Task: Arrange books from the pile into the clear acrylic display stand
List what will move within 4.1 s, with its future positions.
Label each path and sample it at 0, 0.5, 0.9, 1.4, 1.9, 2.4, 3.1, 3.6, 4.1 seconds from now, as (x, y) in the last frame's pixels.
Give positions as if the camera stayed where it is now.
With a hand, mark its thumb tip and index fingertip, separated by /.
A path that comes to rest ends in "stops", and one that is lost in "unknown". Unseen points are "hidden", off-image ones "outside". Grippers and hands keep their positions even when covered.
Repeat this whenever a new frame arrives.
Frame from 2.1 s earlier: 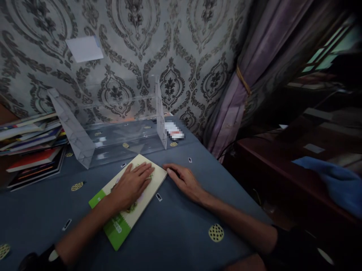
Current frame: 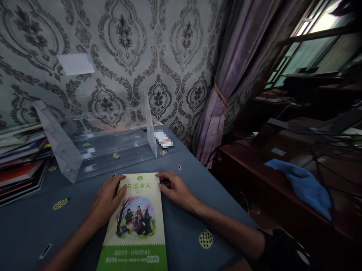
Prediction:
green and cream paperback book: (137, 215) (137, 215) (137, 217) (139, 216) (139, 214) (139, 213) (138, 214) (137, 216) (137, 224)
left hand: (123, 184)/(126, 179) (126, 186)/(127, 176) (129, 186)/(130, 175) (132, 186)/(134, 174) (132, 185)/(134, 174) (132, 186)/(136, 174) (140, 189)/(143, 173) (142, 187)/(144, 171) (144, 193)/(147, 176)
right hand: (159, 184)/(154, 178) (155, 188)/(151, 175) (149, 184)/(145, 172) (145, 182)/(140, 170) (139, 180)/(137, 168) (138, 192)/(138, 173) (143, 217)/(140, 188) (153, 243)/(147, 204) (166, 264)/(152, 233)

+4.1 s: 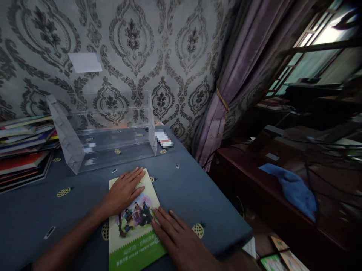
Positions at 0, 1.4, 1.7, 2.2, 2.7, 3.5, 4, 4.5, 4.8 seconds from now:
green and cream paperback book: (135, 214) (124, 172) (124, 165) (130, 186) (134, 191) (134, 194) stops
right hand: (160, 251)/(148, 222) (145, 172)/(144, 174) (145, 171)/(142, 172) (142, 176)/(143, 172) (143, 184)/(145, 177) (147, 180)/(143, 173) (147, 180)/(142, 170) stops

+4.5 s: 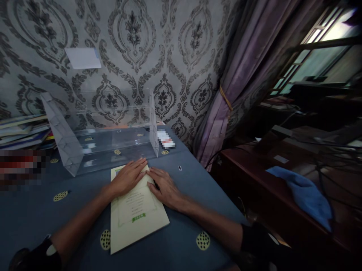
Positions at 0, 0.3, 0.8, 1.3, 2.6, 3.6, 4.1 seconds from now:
left hand: (144, 173)/(148, 163) (145, 174)/(149, 164) (147, 180)/(152, 168) (149, 189)/(155, 175) (160, 241)/(169, 214) (122, 237)/(125, 206) (121, 189)/(118, 174)
right hand: (148, 184)/(144, 172) (148, 184)/(144, 173) (149, 187)/(144, 174) (152, 196)/(147, 180) (173, 245)/(162, 221) (169, 245)/(158, 221) (164, 232)/(157, 208)

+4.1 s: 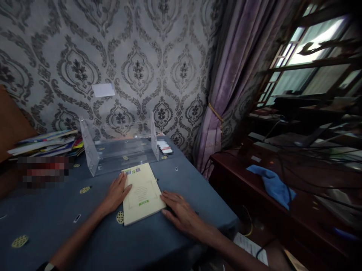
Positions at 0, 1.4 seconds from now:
green and cream paperback book: (141, 190) (144, 197)
left hand: (130, 185)/(127, 174) (128, 195)/(127, 178)
right hand: (163, 211)/(158, 196) (148, 189)/(148, 175)

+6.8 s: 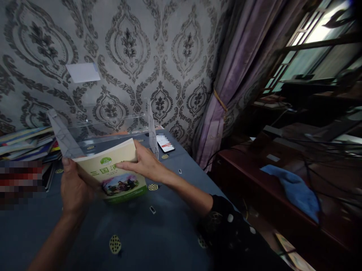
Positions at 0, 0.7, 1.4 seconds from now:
green and cream paperback book: (115, 175) (124, 156) (117, 65)
left hand: (66, 155)/(89, 156) (112, 146)/(109, 148) (98, 57)/(93, 38)
right hand: (116, 164)/(122, 147) (138, 141)/(138, 136) unknown

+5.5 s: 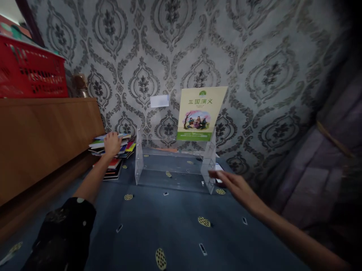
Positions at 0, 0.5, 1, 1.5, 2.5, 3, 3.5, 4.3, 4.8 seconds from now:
blue book with cream panel: (107, 136) (113, 137) (109, 139) (103, 149) (106, 199) (112, 222) (120, 231) (163, 245) (194, 243)
left hand: (122, 136)/(118, 134) (112, 142)/(110, 143) (104, 146)/(107, 143) (93, 163)/(104, 154) (104, 184)/(103, 176) (112, 198)/(112, 188) (118, 204)/(117, 192) (156, 212)/(156, 198) (182, 209)/(179, 195)
right hand: (213, 171)/(206, 175) (202, 206)/(196, 213) (202, 206)/(196, 213) (204, 209)/(196, 214) (203, 209)/(195, 213) (202, 212)/(193, 214) (202, 213)/(193, 215) (198, 222)/(192, 214) (193, 217)/(189, 208)

